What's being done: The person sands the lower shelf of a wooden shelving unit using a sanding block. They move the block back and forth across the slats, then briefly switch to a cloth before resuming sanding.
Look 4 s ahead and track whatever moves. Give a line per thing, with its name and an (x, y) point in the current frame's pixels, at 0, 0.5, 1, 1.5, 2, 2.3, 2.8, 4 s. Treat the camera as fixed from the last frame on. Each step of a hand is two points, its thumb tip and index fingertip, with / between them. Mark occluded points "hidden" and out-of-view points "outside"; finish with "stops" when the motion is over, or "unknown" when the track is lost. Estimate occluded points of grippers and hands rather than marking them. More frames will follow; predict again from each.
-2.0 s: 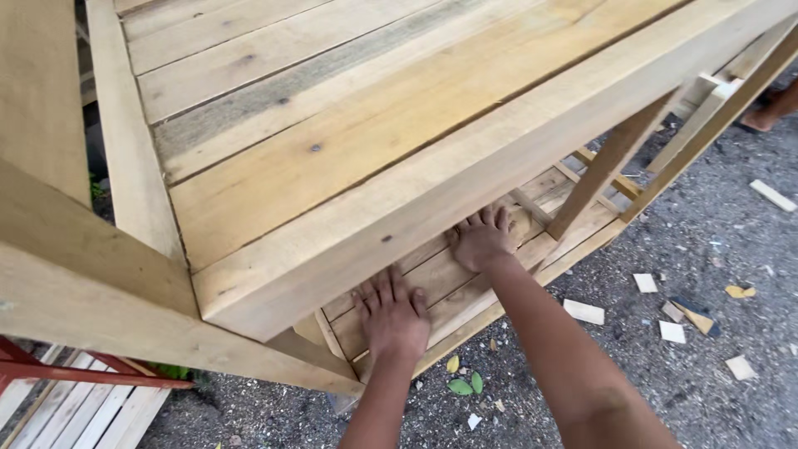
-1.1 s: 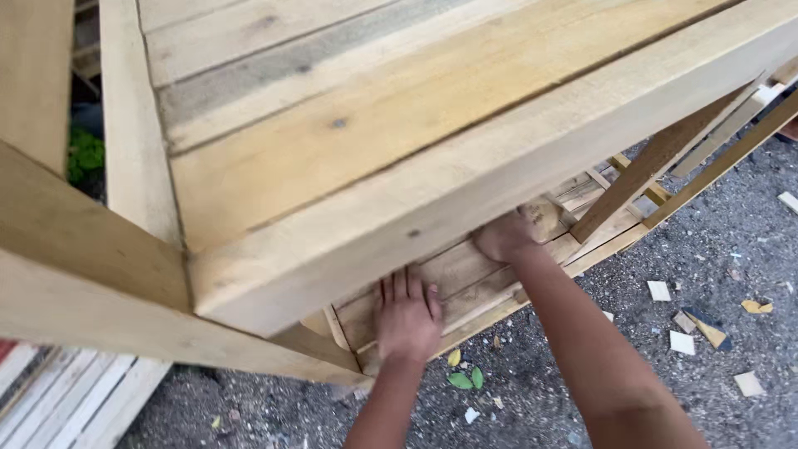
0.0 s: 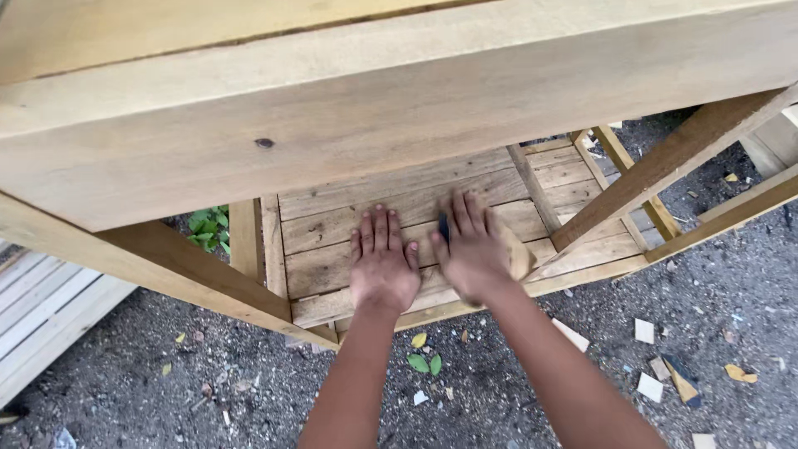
folded tan and dark sandpaper pad: (494, 246) (474, 221) (464, 206) (457, 187) (484, 248) (477, 183) (468, 196) (495, 194)
left hand: (412, 242)/(390, 209) (410, 241)/(387, 206) (406, 240)/(381, 207) (410, 244)/(382, 210) (421, 249)/(395, 214) (420, 249)/(393, 215) (405, 239)/(384, 207) (394, 242)/(373, 208)
right hand: (430, 231)/(444, 193) (411, 218)/(425, 179) (409, 219)/(417, 177) (390, 201)/(417, 165) (445, 284)/(441, 243) (423, 199)/(430, 168) (415, 216)/(414, 181) (440, 186)/(454, 155)

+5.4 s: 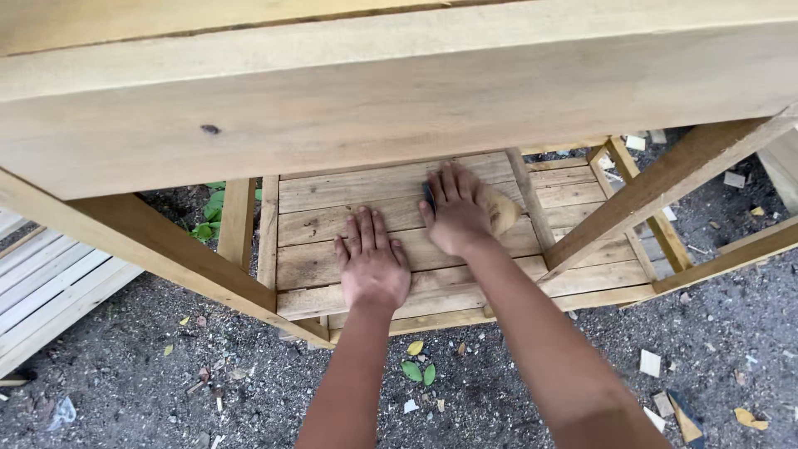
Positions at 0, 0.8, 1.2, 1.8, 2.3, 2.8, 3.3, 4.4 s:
folded tan and dark sandpaper pad: (479, 207) (488, 292) (479, 250) (481, 278) (441, 246) (423, 232) (489, 217) (477, 284)
left hand: (395, 242)/(373, 210) (411, 252)/(390, 214) (412, 248)/(392, 215) (416, 254)/(397, 222) (391, 267)/(375, 232) (365, 298)/(341, 254) (365, 265)/(342, 230) (405, 256)/(388, 226)
right hand: (423, 205)/(436, 174) (430, 302)/(428, 258) (421, 242)/(430, 206) (433, 269)/(440, 230) (400, 265)/(399, 222) (387, 240)/(384, 205) (435, 210)/(451, 179) (432, 288)/(450, 246)

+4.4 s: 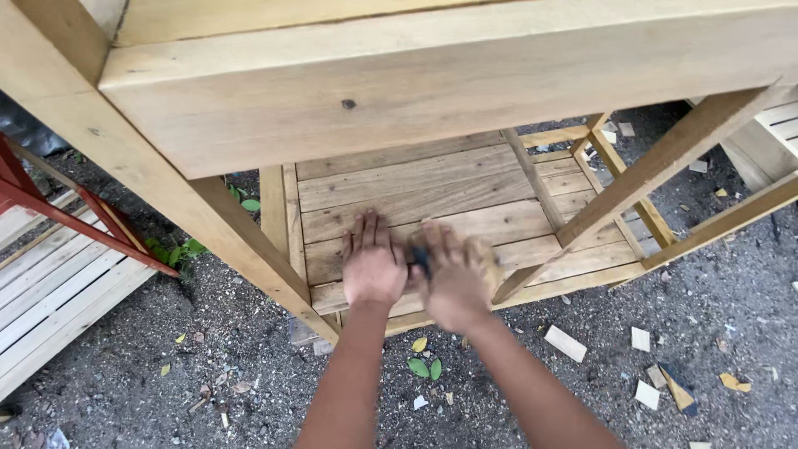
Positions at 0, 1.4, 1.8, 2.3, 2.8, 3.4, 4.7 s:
folded tan and dark sandpaper pad: (464, 262) (475, 255) (464, 237) (456, 241) (465, 249) (497, 275) (481, 263)
left hand: (396, 240)/(379, 214) (377, 248)/(361, 216) (378, 240)/(363, 211) (383, 241)/(366, 209) (389, 243)/(372, 212) (389, 242)/(376, 211) (405, 235)/(381, 205)
right hand: (424, 268)/(437, 230) (413, 256)/(424, 222) (410, 258)/(418, 220) (400, 247)/(407, 209) (408, 255)/(416, 216) (442, 282)/(447, 241) (429, 279)/(424, 236)

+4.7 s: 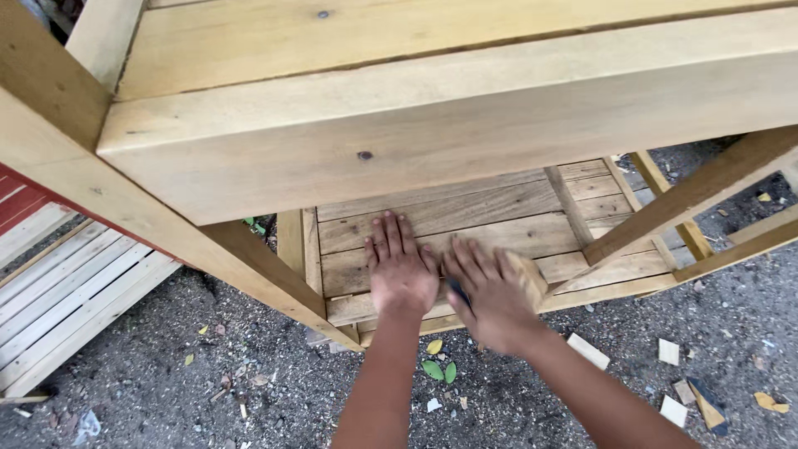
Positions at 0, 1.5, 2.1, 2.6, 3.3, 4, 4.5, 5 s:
folded tan and dark sandpaper pad: (505, 279) (484, 227) (502, 260) (481, 211) (476, 200) (480, 186) (479, 184) (535, 264)
left hand: (425, 247)/(400, 213) (424, 239)/(399, 208) (423, 238)/(400, 204) (418, 233)/(398, 199) (419, 228)/(396, 196) (424, 231)/(402, 197) (426, 231)/(403, 197) (419, 232)/(396, 199)
right hand: (448, 294)/(444, 248) (429, 238)/(429, 199) (448, 283)/(442, 241) (426, 225)/(427, 184) (422, 212)/(423, 175) (424, 196)/(432, 167) (427, 186)/(434, 164) (471, 288)/(468, 240)

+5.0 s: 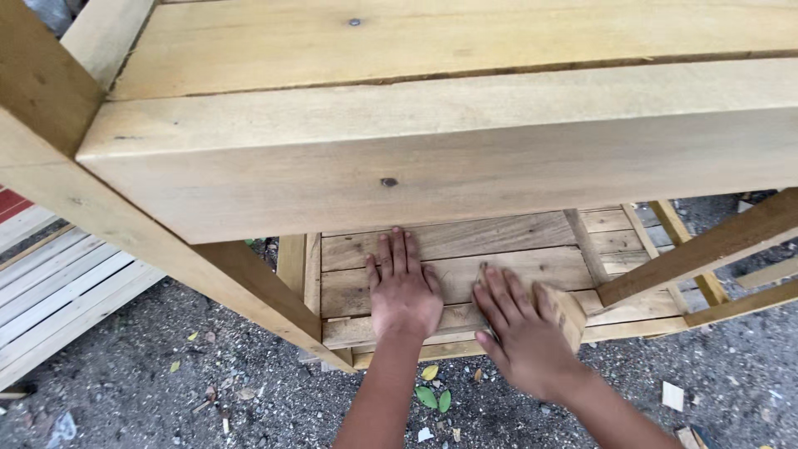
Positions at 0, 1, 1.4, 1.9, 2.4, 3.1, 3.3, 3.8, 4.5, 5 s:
folded tan and dark sandpaper pad: (546, 313) (533, 207) (545, 285) (523, 258) (538, 212) (540, 231) (546, 247) (544, 243) (553, 227) (559, 226)
right hand: (477, 331)/(477, 280) (480, 200)/(494, 185) (491, 305)/(500, 262) (481, 269)/(482, 233) (480, 196)/(495, 181) (504, 222)/(530, 198) (516, 246)/(539, 220) (514, 245)/(534, 217) (509, 212)/(529, 192) (516, 210)/(543, 192)

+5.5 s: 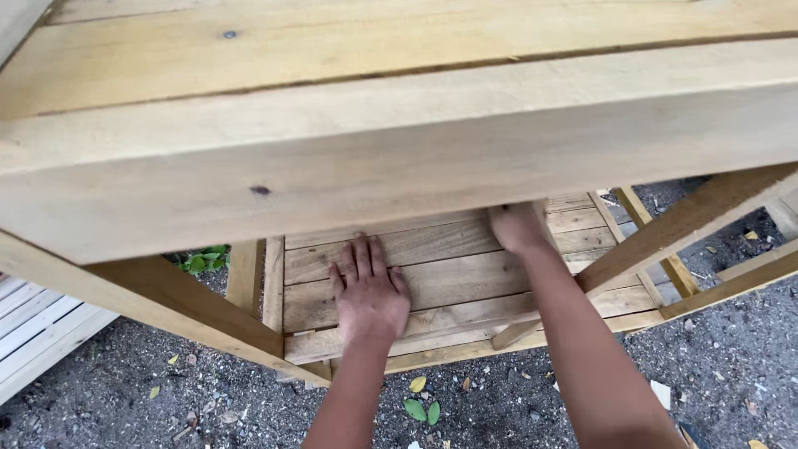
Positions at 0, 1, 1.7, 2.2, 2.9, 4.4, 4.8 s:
folded tan and dark sandpaper pad: (529, 210) (525, 231) (512, 217) (508, 205) (515, 254) (507, 242) (503, 263)
right hand: (491, 195)/(507, 179) (494, 243)/(511, 213) (476, 210)/(496, 188) (477, 206)/(495, 180) (477, 274)/(485, 238) (449, 242)/(460, 214) (445, 277)/(454, 237)

